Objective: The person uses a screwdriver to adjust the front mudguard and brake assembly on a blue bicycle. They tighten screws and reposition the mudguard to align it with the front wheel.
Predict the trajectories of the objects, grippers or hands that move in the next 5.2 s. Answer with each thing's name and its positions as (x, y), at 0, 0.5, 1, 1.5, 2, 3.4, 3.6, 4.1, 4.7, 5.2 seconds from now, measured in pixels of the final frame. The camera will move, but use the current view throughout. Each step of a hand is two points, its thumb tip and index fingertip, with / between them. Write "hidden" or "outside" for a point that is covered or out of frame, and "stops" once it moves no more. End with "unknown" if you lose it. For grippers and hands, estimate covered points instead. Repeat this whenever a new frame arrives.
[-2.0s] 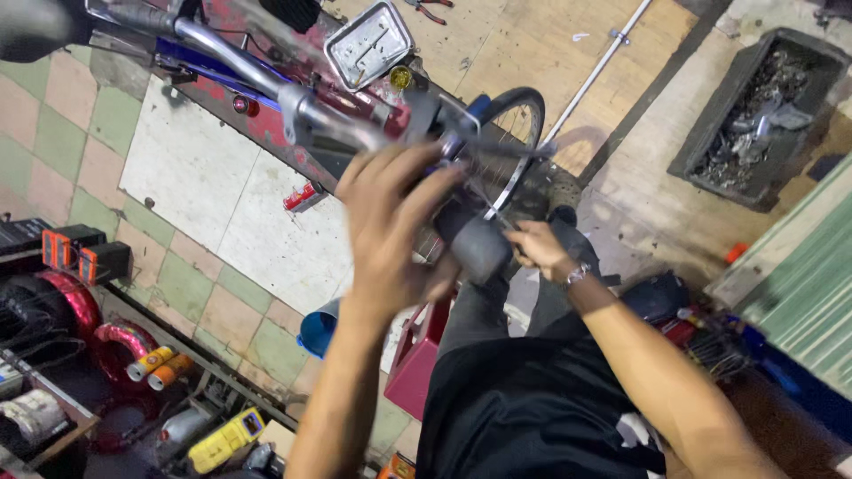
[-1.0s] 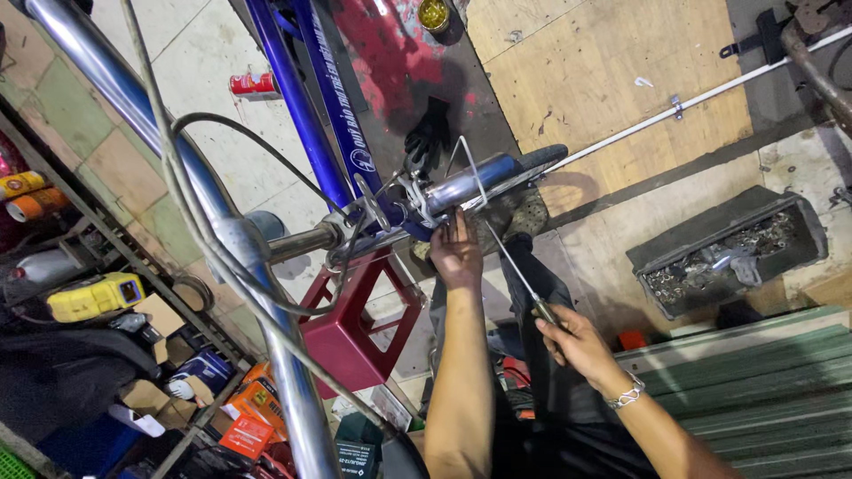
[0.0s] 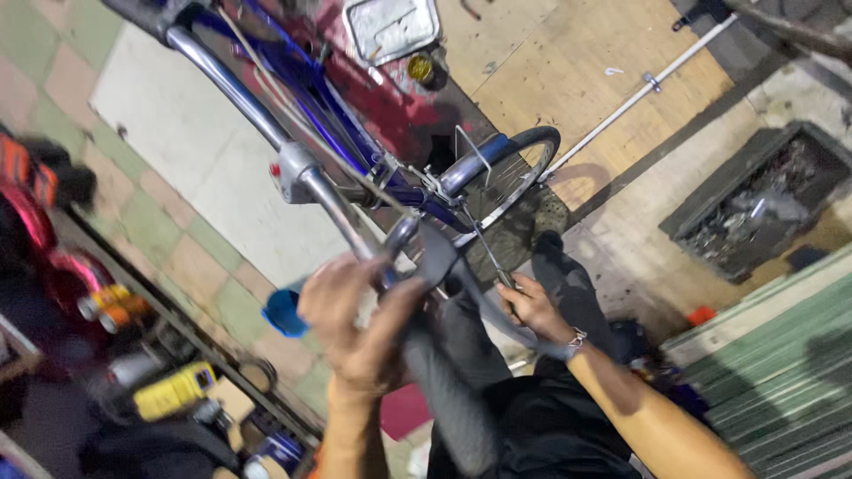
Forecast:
blue bicycle: (366, 166) (411, 220) (411, 235) (436, 241) (434, 238) (393, 169) stops
long screwdriver: (494, 262) (504, 269) (514, 276) (513, 286) (513, 275) (550, 260) (544, 261) (543, 262) (542, 268) (528, 263)
left hand: (425, 303)/(413, 286) (556, 348)/(583, 326) (588, 339)/(614, 317) (630, 357)/(651, 343) (637, 357)/(654, 339) (520, 236)/(529, 246) (518, 238)/(528, 248) (520, 237)/(531, 242) (519, 238)/(528, 245) (511, 254)/(504, 253)
right hand: (499, 286)/(502, 295) (512, 283)/(507, 283) (504, 281)/(501, 290) (505, 285)/(499, 294) (502, 281)/(501, 284) (587, 283)/(584, 255) (578, 281)/(577, 266) (572, 285)/(572, 278) (570, 298)/(570, 286) (539, 295)/(540, 289)

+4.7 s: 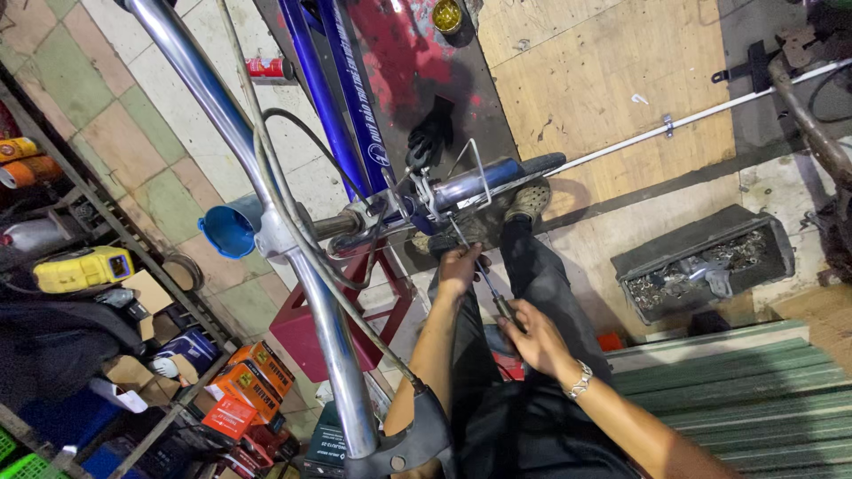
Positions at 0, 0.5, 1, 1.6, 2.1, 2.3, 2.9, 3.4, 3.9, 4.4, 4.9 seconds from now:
blue bicycle: (377, 186) (377, 186) (427, 222) (361, 262) (374, 274) (371, 287) (368, 256) (390, 339) (410, 211) (391, 233) (363, 210)
long screwdriver: (489, 282) (478, 282) (489, 272) (490, 285) (486, 286) (478, 289) (501, 270) (617, 162) (555, 133) (512, 215) (466, 246)
left hand: (478, 244)/(484, 252) (466, 269)/(460, 262) (498, 432)/(566, 473) (525, 435)/(578, 436) (529, 450)/(572, 451) (527, 463)/(570, 469) (554, 458)/(601, 458) outside outside outside (192, 381)/(192, 363)
right hand: (502, 323)/(506, 310) (477, 315)/(480, 306) (477, 277)/(472, 284) (478, 288)/(476, 289) (474, 286)/(472, 288) (468, 287)/(475, 285) (489, 273)/(484, 274) (582, 208)/(580, 212) (552, 166)/(552, 172) (513, 254)/(511, 262) (455, 293)/(447, 295)

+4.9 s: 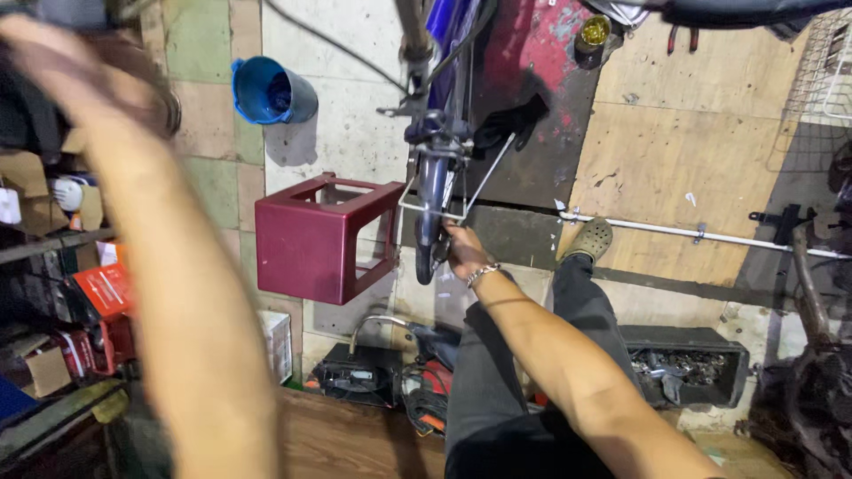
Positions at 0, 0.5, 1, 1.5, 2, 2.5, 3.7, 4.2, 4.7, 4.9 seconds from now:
blue bicycle: (439, 80) (428, 100) (447, 111) (453, 119) (452, 134) (454, 151) (456, 146) (452, 145) (453, 146) (449, 151)
long screwdriver: (482, 186) (477, 194) (521, 210) (522, 206) (531, 198) (545, 187) (509, 232) (494, 234) (488, 242) (494, 238)
left hand: (185, 68)/(187, 63) (422, 204)/(395, 187) (434, 202)/(412, 185) (440, 202)/(421, 186) (443, 203)/(423, 187) (444, 204)/(426, 189) (443, 204)/(422, 192) (443, 205)/(419, 194) (444, 206)/(421, 198) (437, 205)/(420, 199)
right hand: (442, 218)/(433, 216) (455, 221)/(456, 235) (548, 248)/(542, 248) (541, 240)/(537, 232) (559, 227)/(551, 220) (575, 210)/(568, 207) (527, 256)/(511, 262) (511, 261)/(495, 266) (500, 266)/(485, 269) (511, 266)/(497, 270)

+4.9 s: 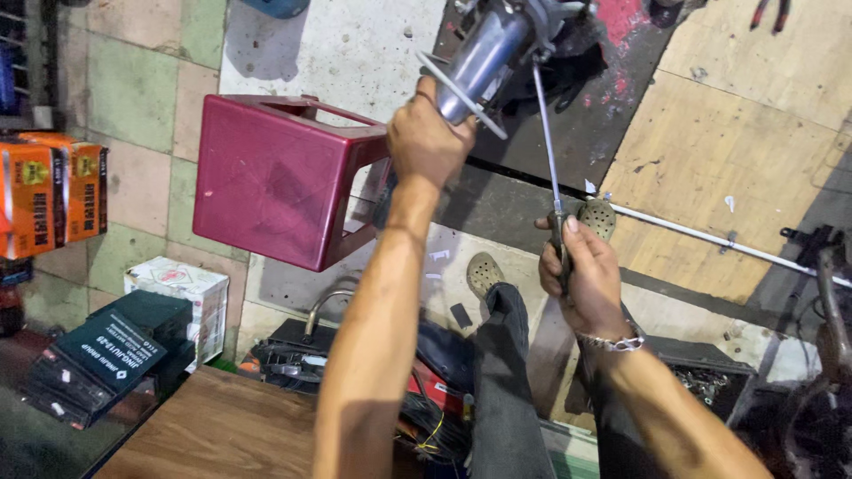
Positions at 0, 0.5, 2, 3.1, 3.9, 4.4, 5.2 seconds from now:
blue bicycle: (513, 16) (485, 42) outside stops
long screwdriver: (552, 176) (591, 211) (782, 149) outside outside outside hidden
small metal wrench: hidden hidden hidden hidden (676, 34) (790, 53) (505, 115)
left hand: (469, 111)/(444, 96) (458, 112)/(437, 101) (613, 217)/(602, 223) (734, 68)/(732, 92) (724, 44)/(712, 50) (836, 82)/(813, 99) (412, 160)/(393, 169)
right hand: (573, 223)/(542, 229) (611, 258)/(584, 265) (684, 218)/(665, 245) (809, 61)/(801, 90) outside (795, 52)/(788, 76) (494, 125)/(488, 138)

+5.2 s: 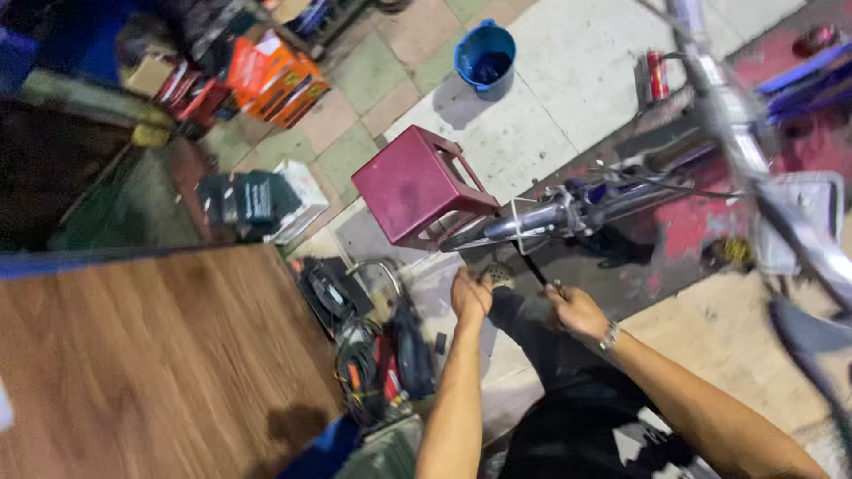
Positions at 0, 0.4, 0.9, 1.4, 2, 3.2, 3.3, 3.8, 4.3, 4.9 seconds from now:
blue bicycle: (646, 180) (639, 149) (630, 140) (643, 135) (626, 139) (598, 116) (607, 116) (604, 137) (600, 137) (592, 145)
small metal wrench: (556, 289) (547, 250) (534, 262) (538, 259) hidden (526, 131) (546, 126) (565, 143) (560, 147) (567, 134)
left hand: (486, 275)/(472, 271) (493, 236)/(490, 214) (505, 230)/(499, 228) (490, 242)/(495, 220) (453, 238)/(459, 238) (511, 118)/(506, 127) (531, 110)/(531, 120) (558, 134)/(565, 138) (552, 138)/(558, 145) (557, 142)/(564, 140)
right hand: (545, 291)/(539, 293) (542, 235)/(537, 236) (543, 250)/(542, 251) (548, 249)/(539, 250) (502, 272)/(510, 267) (509, 157)/(551, 210) (507, 158)/(553, 216) (524, 177)/(540, 233) (521, 172)/(543, 229) (522, 175)/(546, 229)

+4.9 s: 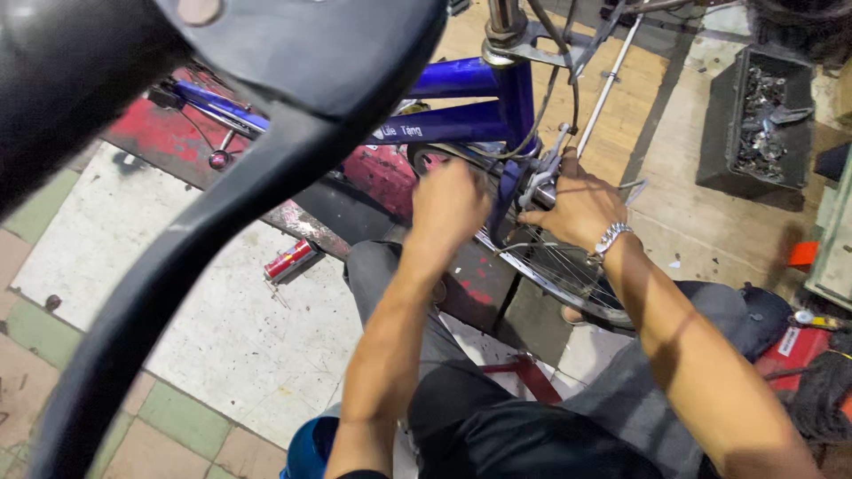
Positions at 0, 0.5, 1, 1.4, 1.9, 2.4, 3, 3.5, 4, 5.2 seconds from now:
small metal wrench: (469, 173) (457, 170) (479, 181) (477, 182) (464, 176) (450, 170) (472, 180) (447, 167) (466, 178) (467, 169)
left hand: (481, 180)/(470, 179) (447, 174)/(443, 183) (475, 200)/(472, 184) (472, 202)/(470, 187) (480, 153)/(471, 152) (434, 186)/(441, 174) (460, 199)/(464, 182) (427, 167)/(438, 161) (437, 193)/(453, 184) (475, 156)/(473, 156)

